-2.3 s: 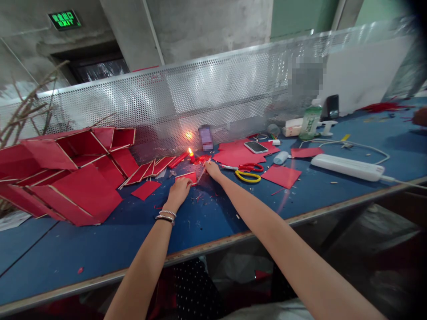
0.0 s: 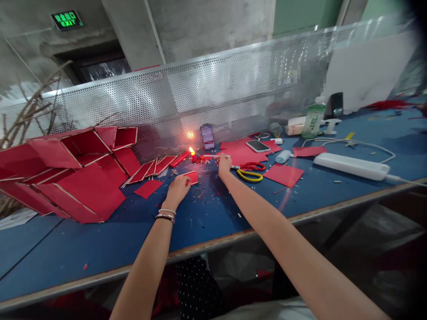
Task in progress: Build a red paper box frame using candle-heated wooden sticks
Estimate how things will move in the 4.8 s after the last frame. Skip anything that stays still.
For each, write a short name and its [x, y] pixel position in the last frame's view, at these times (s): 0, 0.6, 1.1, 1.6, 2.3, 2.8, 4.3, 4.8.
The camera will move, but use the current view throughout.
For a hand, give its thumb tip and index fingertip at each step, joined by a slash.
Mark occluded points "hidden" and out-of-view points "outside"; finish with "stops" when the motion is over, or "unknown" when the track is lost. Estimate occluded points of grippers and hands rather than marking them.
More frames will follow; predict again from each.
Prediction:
red paper panel edged with sticks: [191, 178] [195, 179] [195, 179] [196, 179] [194, 180] [196, 178] [199, 185] [199, 185]
left hand: [190, 183]/[192, 182] [194, 184]/[197, 183] [196, 185]/[201, 183] [197, 183]/[198, 182] [193, 181]/[192, 178] [189, 181]/[192, 181] [156, 178]/[155, 180] [157, 186]/[151, 184]
right hand: [222, 154]/[220, 156] [221, 155]/[219, 157] [221, 155]/[219, 157] [220, 155]/[218, 156] [219, 154]/[217, 154] [219, 155]/[217, 155] [213, 156]/[210, 155] [217, 155]/[213, 154]

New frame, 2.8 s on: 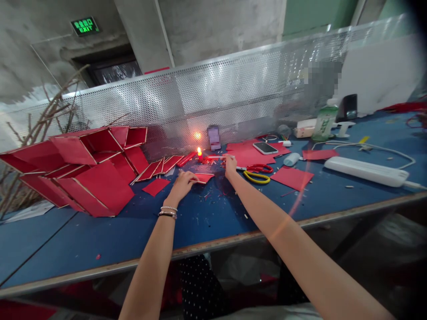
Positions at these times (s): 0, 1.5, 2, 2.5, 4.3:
thin wooden stick: hidden hidden [162, 179] [158, 183] [210, 174]
red and yellow scissors: [256, 172] [256, 172] [256, 172] [256, 172] [247, 179]
small red paper rectangle: [156, 187] [151, 187] [161, 193] [156, 197] [156, 197]
left hand: [196, 181]/[198, 181] [164, 176]/[162, 179] [164, 184]/[159, 183] [155, 189]/[153, 188] [197, 178]/[200, 177]
right hand: [226, 156]/[224, 156] [219, 157]/[217, 155] [223, 156]/[220, 155] [215, 163]/[214, 163] [242, 164]/[242, 166]

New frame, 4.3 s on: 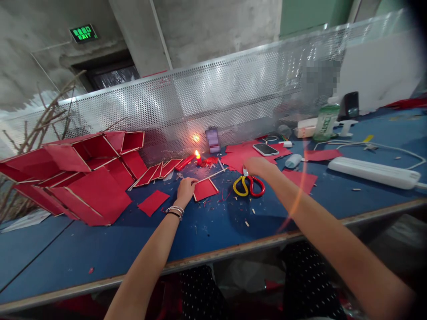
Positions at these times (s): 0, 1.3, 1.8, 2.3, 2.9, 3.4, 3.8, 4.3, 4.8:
red and yellow scissors: [248, 182] [204, 142] [205, 157] [207, 158] [207, 158] [207, 159] [207, 159] [207, 160] [204, 157]
right hand: [243, 167]/[242, 168] [196, 132]/[201, 136] [197, 145]/[202, 152] [199, 145]/[203, 152] [198, 148]/[203, 154] [197, 149]/[203, 155] [198, 148]/[204, 156] [197, 149]/[204, 157] [194, 147]/[203, 154]

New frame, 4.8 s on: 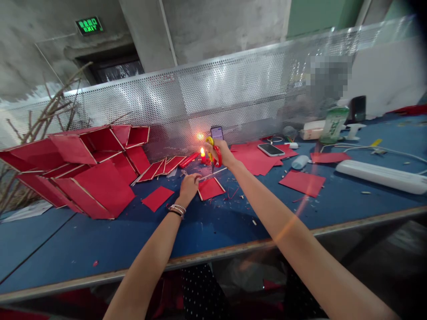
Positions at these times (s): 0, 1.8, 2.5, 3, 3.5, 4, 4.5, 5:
thin wooden stick: [212, 174] [211, 172] [211, 172] [211, 173] [212, 174] [204, 171] [198, 166] [201, 170]
red and yellow scissors: [213, 154] [225, 155] [222, 155] [224, 155] [225, 156] [222, 150] [245, 163] [252, 170]
left hand: [199, 178]/[202, 176] [206, 177]/[210, 171] [204, 177]/[208, 173] [205, 178]/[210, 174] [205, 179]/[209, 176] [196, 177]/[199, 174] [188, 175]/[189, 175] [194, 176]/[195, 175]
right hand: [203, 143]/[211, 151] [218, 142]/[219, 147] [216, 144]/[216, 145] unknown

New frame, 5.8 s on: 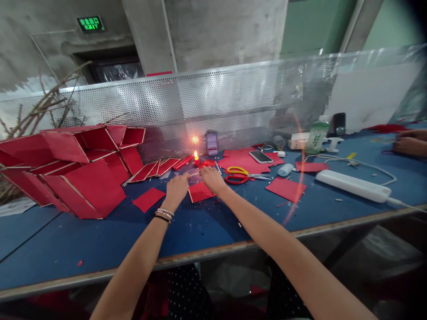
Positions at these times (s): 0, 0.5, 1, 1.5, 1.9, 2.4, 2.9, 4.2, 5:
white glue stick: [218, 166] [218, 166] [218, 166] [218, 166] [218, 166] [217, 166] [221, 168] [204, 154] [202, 158]
thin wooden stick: [194, 175] [195, 176] [194, 178] [186, 173] [164, 182] [172, 176] [181, 178] [177, 165] [179, 170]
left hand: [189, 178]/[188, 178] [188, 180]/[189, 180] [190, 178]/[191, 180] [186, 174]/[190, 176] [162, 176]/[170, 177] [171, 177]/[174, 180] [180, 182]/[181, 183] [177, 174]/[178, 176] [178, 177]/[180, 179]
right hand: [203, 174]/[201, 174] [203, 174]/[202, 174] [201, 175]/[201, 177] [199, 178]/[198, 178] [192, 189]/[192, 189] [216, 168]/[216, 169] [225, 171]/[227, 169] [210, 170]/[208, 164] [203, 173]/[206, 164]

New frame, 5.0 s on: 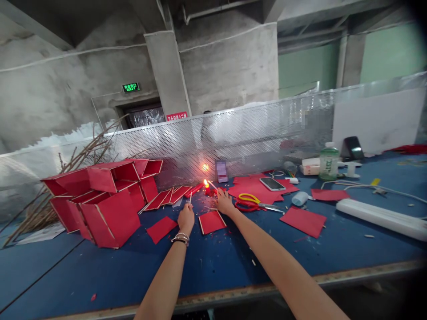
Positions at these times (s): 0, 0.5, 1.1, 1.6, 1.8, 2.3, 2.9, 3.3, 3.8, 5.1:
thin wooden stick: [191, 198] [189, 197] [191, 196] [192, 197] [195, 198] [195, 197] [197, 198] stops
left hand: [190, 205]/[192, 207] [189, 207]/[191, 206] [192, 205]/[193, 205] [193, 205]/[195, 205] [193, 206]/[195, 206] [194, 206]/[196, 206] [196, 206]/[197, 207] stops

